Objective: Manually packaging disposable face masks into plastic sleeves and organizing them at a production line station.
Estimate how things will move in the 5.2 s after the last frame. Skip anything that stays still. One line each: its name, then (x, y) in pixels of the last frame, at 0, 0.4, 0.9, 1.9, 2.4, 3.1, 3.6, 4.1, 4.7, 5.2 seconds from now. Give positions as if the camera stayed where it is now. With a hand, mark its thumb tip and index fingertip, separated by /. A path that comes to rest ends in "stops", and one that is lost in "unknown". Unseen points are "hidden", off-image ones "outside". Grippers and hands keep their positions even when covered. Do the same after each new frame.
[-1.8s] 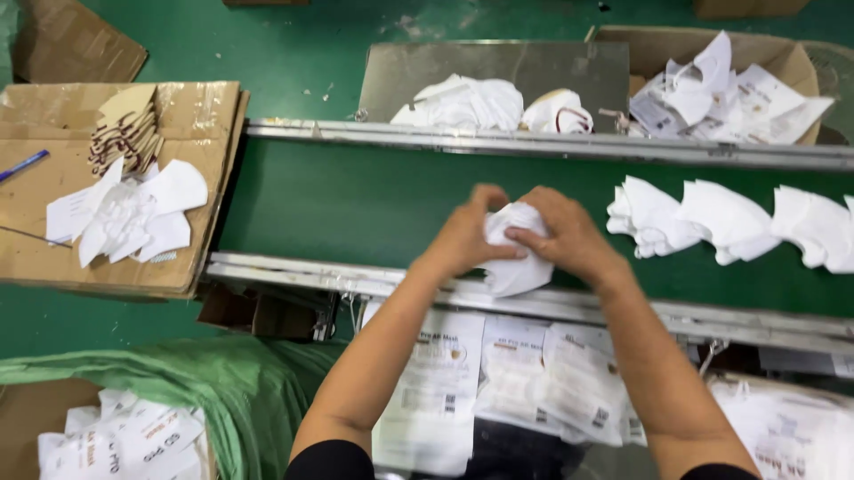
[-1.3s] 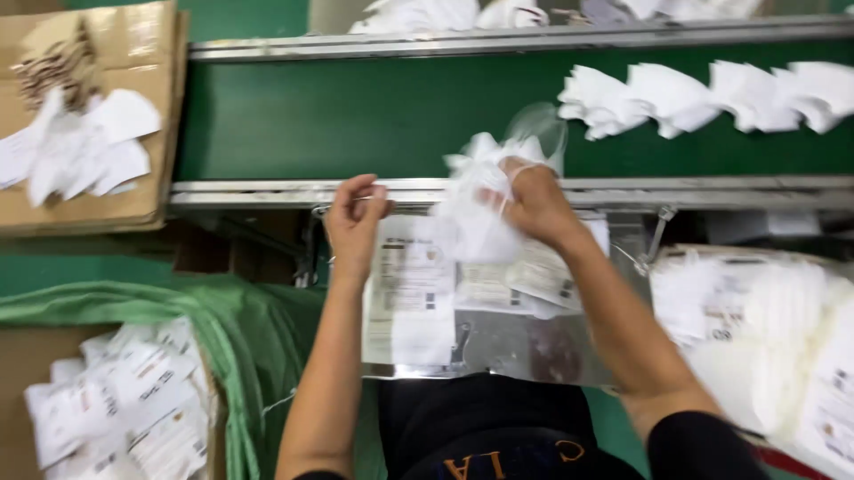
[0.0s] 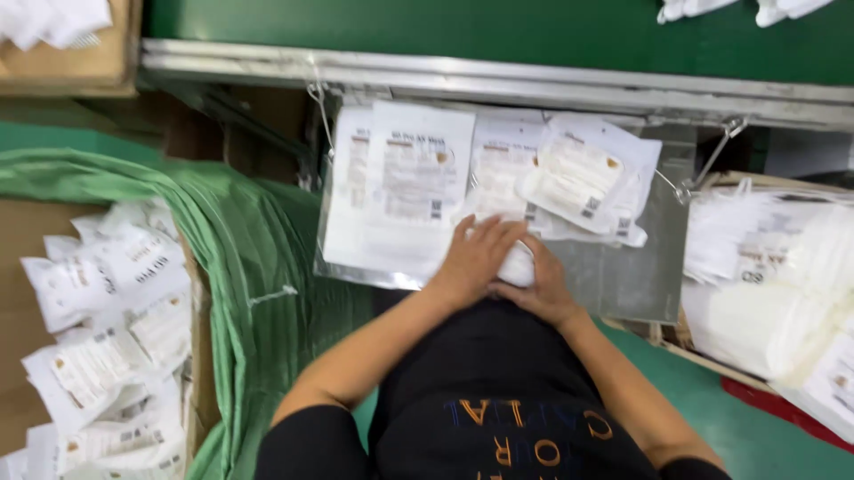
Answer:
stack of white face masks: (514, 263) (514, 248) (575, 163) (606, 206) (562, 265) (549, 268) (532, 270) (594, 171) (555, 128) (557, 170)
printed plastic mask sleeve: (416, 180) (416, 180) (425, 203) (450, 219) (433, 202) (433, 202) (433, 202) (449, 214) (466, 213) (463, 232)
left hand: (511, 299)/(519, 238) (497, 262)/(506, 208) (419, 152)/(411, 148) (465, 195)/(466, 171) (531, 291)/(556, 227) (528, 282)/(551, 241) (505, 266)/(522, 232) (452, 182)/(449, 175) (504, 227)/(497, 210) (500, 212)/(501, 200)
right hand: (493, 297)/(519, 243) (518, 268)/(525, 226) (600, 158)/(591, 139) (631, 210)/(635, 164) (552, 295)/(585, 241) (533, 293)/(558, 249) (532, 284)/(535, 245) (606, 175)/(618, 141) (551, 162)/(554, 125) (564, 164)/(548, 125)

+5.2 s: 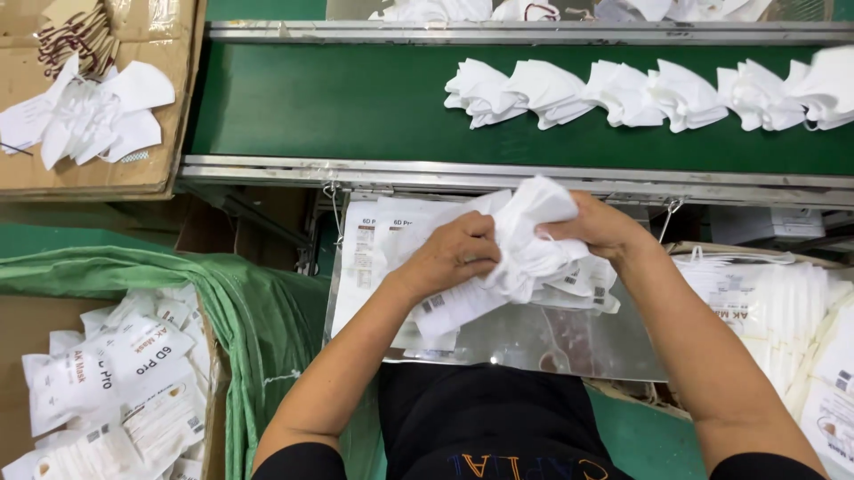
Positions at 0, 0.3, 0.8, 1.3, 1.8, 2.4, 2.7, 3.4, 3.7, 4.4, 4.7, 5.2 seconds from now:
stack of white face masks: (536, 233) (490, 191) (520, 203) (492, 213) (496, 256) hidden hidden hidden hidden hidden hidden hidden
printed plastic mask sleeve: (460, 287) (448, 253) (461, 277) (449, 277) (474, 313) (506, 313) (508, 304) (456, 281) (532, 251) hidden hidden hidden
pile of packaged masks: (580, 277) (580, 277) (580, 277) (580, 277) (580, 277) (580, 277) (580, 277) (580, 277) (572, 241) (530, 275) stops
stack of white face masks: (550, 93) (550, 93) (550, 93) (550, 93) (550, 93) (550, 93) (550, 93) (550, 93) (550, 93) (427, 32) (384, 52) (369, 31)
left hand: (491, 268)/(491, 257) (510, 260)/(507, 250) (507, 269)/(506, 261) (495, 251)/(487, 224) (488, 273)/(470, 250) (514, 295)/(501, 264) (490, 274)/(487, 267) (431, 233)/(429, 238) (514, 247)/(501, 225) (395, 175)/(392, 172) (345, 83)/(308, 84) (386, 74)/(396, 107)
right hand: (541, 228)/(525, 198) (500, 209)/(499, 177) (527, 228)/(511, 192) (513, 250)/(496, 223) (520, 285)/(504, 268) (520, 298)/(512, 289) (521, 276)/(513, 272) (550, 300)/(553, 295) (596, 251)/(633, 219) (472, 104)/(479, 80) (474, 83)/(477, 71) (424, 104)/(429, 61)

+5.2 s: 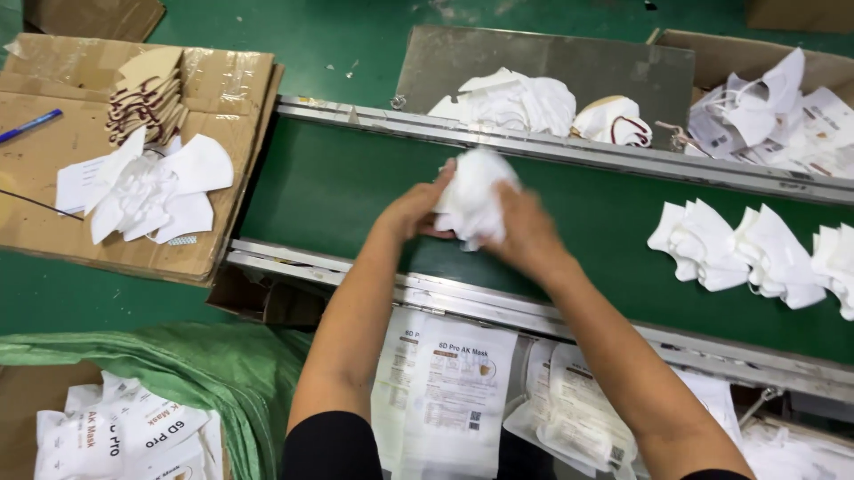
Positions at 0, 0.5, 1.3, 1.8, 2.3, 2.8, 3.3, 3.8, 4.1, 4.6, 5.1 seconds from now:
stack of white face masks: (475, 197) (562, 254) (552, 260) (520, 282) (517, 271) (500, 274) (599, 372) (616, 473) (616, 468) outside outside
printed plastic mask sleeve: (456, 397) (456, 397) (456, 397) (456, 397) (456, 397) (456, 397) (470, 432) outside outside (511, 473) outside
left hand: (459, 176)/(460, 204) (544, 271)/(545, 194) (427, 238)/(415, 214) (515, 293)/(491, 199) (507, 290)/(517, 200) (493, 278)/(500, 222) (477, 374)/(474, 363) (540, 456)/(549, 447) (536, 459)/(544, 452) (536, 455)/(534, 442) outside
right hand: (499, 221)/(513, 177) (526, 270)/(566, 183) (533, 237)/(545, 218) (519, 284)/(533, 236) (506, 287)/(530, 224) (490, 295)/(498, 242) (612, 343)/(594, 311) (558, 452)/(563, 386) (568, 443)/(557, 388) (653, 468)/(673, 427) (615, 419)/(598, 366)

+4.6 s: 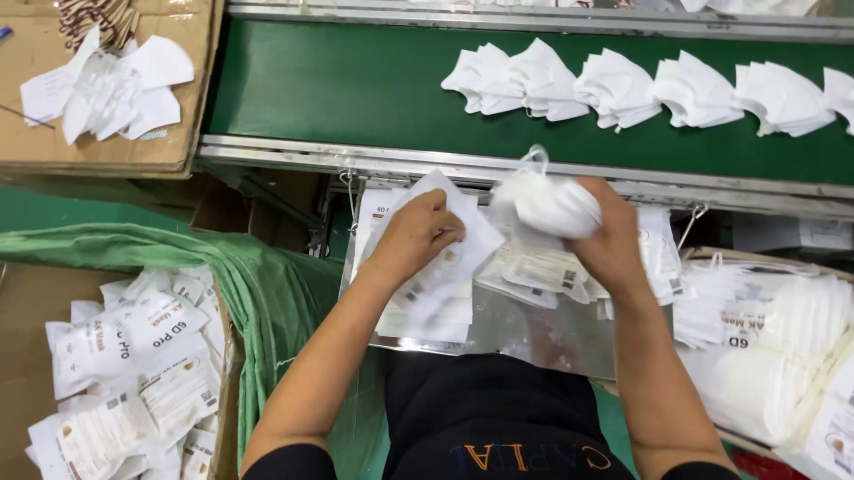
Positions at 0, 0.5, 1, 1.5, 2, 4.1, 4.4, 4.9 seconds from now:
pile of packaged masks: (554, 269) (554, 269) (554, 269) (554, 269) (554, 269) (476, 238) (50, 367) hidden
stack of white face masks: (550, 204) (529, 200) (515, 211) (518, 241) (521, 248) hidden hidden hidden
printed plastic mask sleeve: (440, 247) (480, 280) (468, 270) (484, 290) (510, 293) hidden hidden hidden
left hand: (465, 242)/(463, 233) (507, 266)/(503, 257) (508, 250)/(498, 213) (511, 265)/(499, 234) (526, 280)/(518, 252) (481, 257)/(442, 214) (378, 333)/(351, 262) (262, 144)/(244, 121)
right hand: (550, 225)/(562, 189) (533, 220)/(517, 179) (529, 242)/(508, 197) (534, 271)/(519, 239) (542, 285)/(527, 274) (561, 219)/(555, 168) (213, 309)/(190, 260) (488, 154)/(498, 130)

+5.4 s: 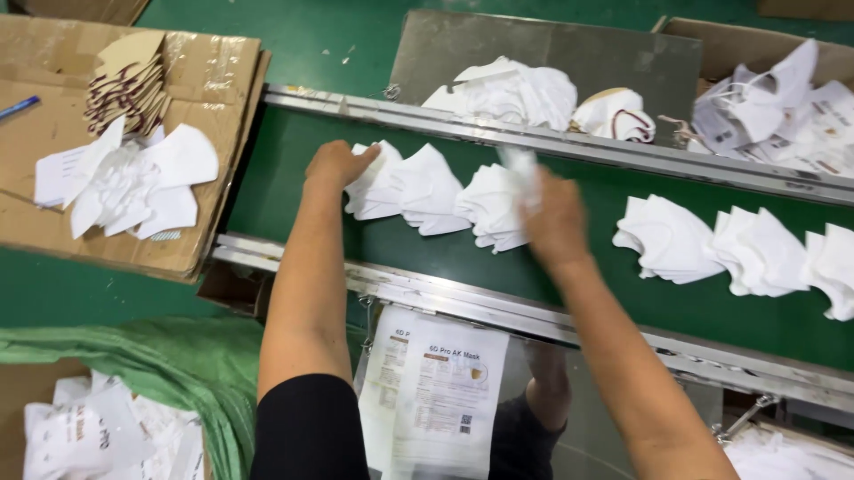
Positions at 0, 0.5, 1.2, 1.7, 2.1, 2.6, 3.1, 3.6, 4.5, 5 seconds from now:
stack of white face masks: (460, 193) (405, 174) (508, 279) (612, 354) outside outside outside outside (629, 451) outside
printed plastic mask sleeve: (451, 393) (451, 393) (451, 393) (451, 393) (451, 393) (451, 393) (451, 393) (451, 393) (464, 395) (518, 463)
left hand: (377, 150)/(347, 155) (374, 176)/(352, 155) (507, 268)/(503, 193) (477, 289)/(454, 231) (563, 475)/(554, 343) (586, 479)/(580, 393) outside/(588, 419) outside/(591, 430) (463, 353)/(460, 348) (543, 466)/(555, 451)
right hand: (519, 209)/(531, 181) (425, 209)/(430, 163) (495, 266)/(527, 176) (579, 274)/(590, 250) (588, 393)/(604, 370) (595, 463)/(616, 440) outside/(612, 436) (546, 470)/(587, 418) (629, 400)/(626, 370) (568, 429)/(585, 376)

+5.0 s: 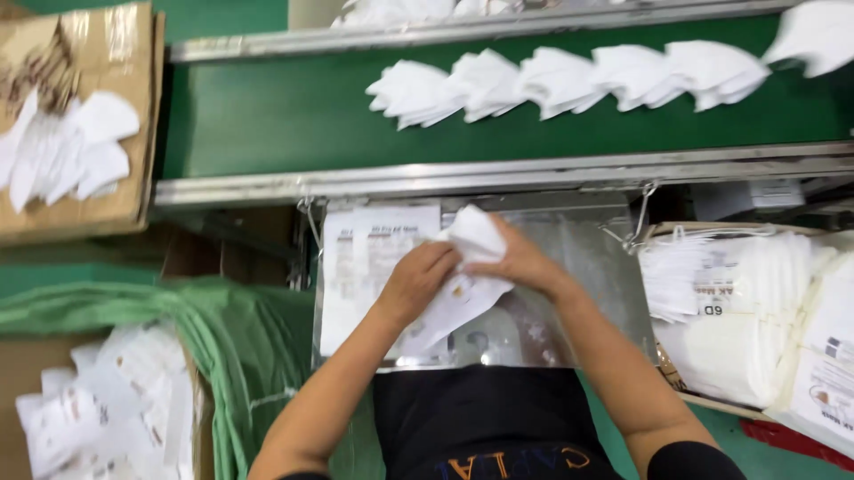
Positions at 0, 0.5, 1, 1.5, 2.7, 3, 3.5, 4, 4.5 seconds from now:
stack of white face masks: (475, 236) (498, 228) (521, 248) (472, 202) hidden hidden hidden hidden hidden
printed plastic mask sleeve: (451, 304) (467, 287) (444, 308) (431, 284) (482, 294) (475, 274) (471, 266) (511, 238) (525, 235)
stack of white face masks: (487, 84) (487, 84) (487, 84) (487, 84) (487, 84) (487, 84) (487, 84) (487, 84) outside
left hand: (451, 272)/(454, 255) (466, 284)/(463, 274) (480, 280)/(477, 272) (477, 259)/(473, 253) (484, 258)/(479, 250) (465, 241)/(462, 238) (468, 227)/(464, 229) (477, 215)/(463, 201) (307, 106)/(292, 96)
right hand: (478, 258)/(482, 216) (497, 250)/(500, 218) (523, 240)/(504, 206) (477, 224)/(463, 190) (499, 278)/(488, 268) (483, 249)/(477, 235) (477, 249)/(475, 236) (493, 143)/(504, 113) (439, 111)/(438, 82)

